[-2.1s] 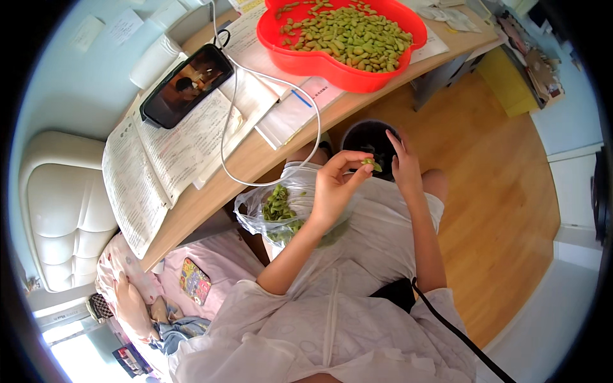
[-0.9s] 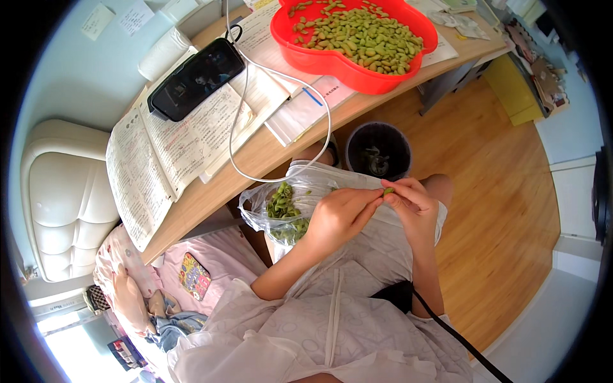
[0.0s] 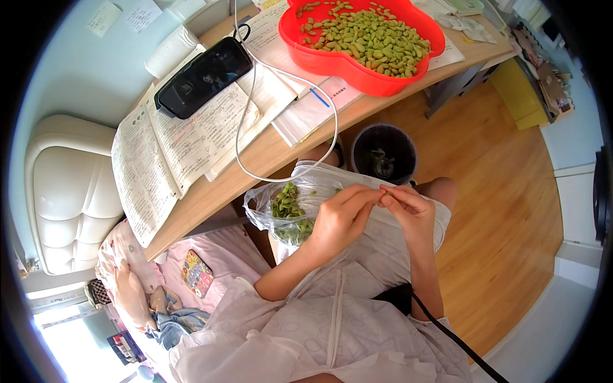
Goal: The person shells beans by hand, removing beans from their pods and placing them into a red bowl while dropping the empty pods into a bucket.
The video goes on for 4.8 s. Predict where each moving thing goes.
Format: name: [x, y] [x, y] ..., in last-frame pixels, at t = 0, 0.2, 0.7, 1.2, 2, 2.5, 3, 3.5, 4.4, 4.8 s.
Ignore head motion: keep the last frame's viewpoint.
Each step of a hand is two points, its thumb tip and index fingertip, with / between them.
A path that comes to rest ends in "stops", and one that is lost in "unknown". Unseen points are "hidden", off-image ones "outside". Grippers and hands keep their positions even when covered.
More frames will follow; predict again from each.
left hand: [371, 198]/[378, 190] [372, 196]/[379, 188] [374, 186]/[379, 180] [379, 201]/[388, 186] [381, 202]/[385, 187] [376, 197]/[376, 181] [369, 201]/[378, 182] [375, 198]/[378, 181] [375, 190]/[376, 177] [359, 177]/[366, 177]
right hand: [382, 199]/[382, 184] [383, 198]/[383, 183] [385, 198]/[386, 177] [389, 196]/[396, 181] [388, 194]/[384, 182] [375, 208]/[379, 181] [382, 199]/[382, 187] [385, 197]/[386, 188] [382, 195]/[383, 186] [380, 198]/[379, 188]

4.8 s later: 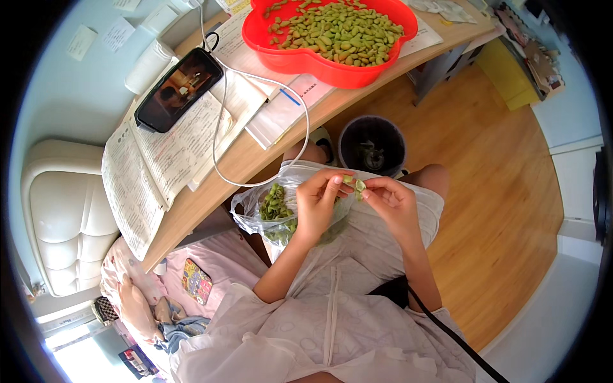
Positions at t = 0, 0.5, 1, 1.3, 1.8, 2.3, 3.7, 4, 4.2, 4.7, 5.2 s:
green bean pod: [357, 186] [375, 143] hidden hidden hidden hidden hidden hidden hidden hidden hidden
shelled green bean: [348, 179] [350, 173] [357, 180] [356, 185] [359, 186] [357, 185] hidden [361, 199] [362, 201] [365, 204] [363, 207]
left hand: [341, 172]/[349, 172] [344, 172]/[352, 164] [351, 184]/[353, 161] [350, 188]/[351, 162] [350, 189]/[356, 167] [349, 182]/[357, 173] [360, 197]/[360, 188] [358, 205]/[358, 190] [358, 207]/[356, 195] [355, 206]/[351, 200] [358, 209]/[356, 196]
right hand: [365, 192]/[363, 182] [386, 149]/[383, 137] [361, 183]/[363, 173] [361, 182]/[361, 176] [367, 175]/[363, 176] [388, 142]/[385, 140] [368, 192]/[362, 190] [368, 197]/[366, 194] [369, 203]/[366, 200] [362, 212]/[364, 193] [363, 214]/[374, 193]

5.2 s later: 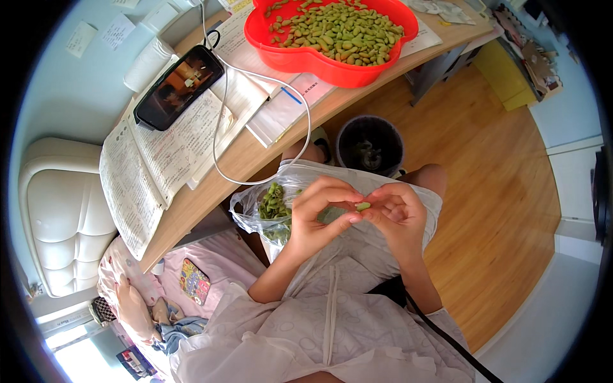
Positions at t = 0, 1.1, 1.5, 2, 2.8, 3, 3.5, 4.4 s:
shelled green bean: [363, 206] [361, 207] [356, 207] [355, 209] [350, 219] [353, 214] [422, 142] hidden
left hand: [358, 208]/[356, 194] [356, 204]/[352, 198] [350, 202]/[346, 197] [351, 208]/[350, 198] [352, 210]/[351, 203] [349, 184]/[350, 176] [374, 138]/[378, 129] [387, 142]/[398, 138]
right hand: [363, 213]/[374, 191] [360, 213]/[375, 186] [358, 213]/[371, 185] [358, 215]/[369, 185] [359, 216]/[362, 189] [358, 217]/[361, 191] [412, 140]/[415, 129] [402, 149]/[395, 146]

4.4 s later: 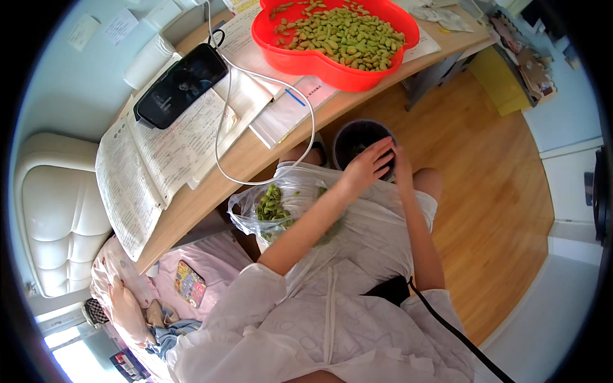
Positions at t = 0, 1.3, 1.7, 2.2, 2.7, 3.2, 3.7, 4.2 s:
green bean pod: hidden hidden [331, 199] [351, 201] [349, 203] [350, 204] hidden hidden
left hand: [382, 145]/[392, 142] [316, 190]/[323, 184] [330, 204]/[330, 193] [347, 205]/[350, 192] [348, 207]/[351, 197] [351, 205]/[357, 191] [364, 204]/[367, 196] [362, 196]/[368, 190]
right hand: [397, 152]/[390, 149] [389, 184]/[380, 180] [365, 189]/[362, 182] [355, 198]/[350, 188] [352, 207]/[347, 198] [351, 209]/[350, 200] [361, 205]/[360, 199] [359, 201]/[359, 194]

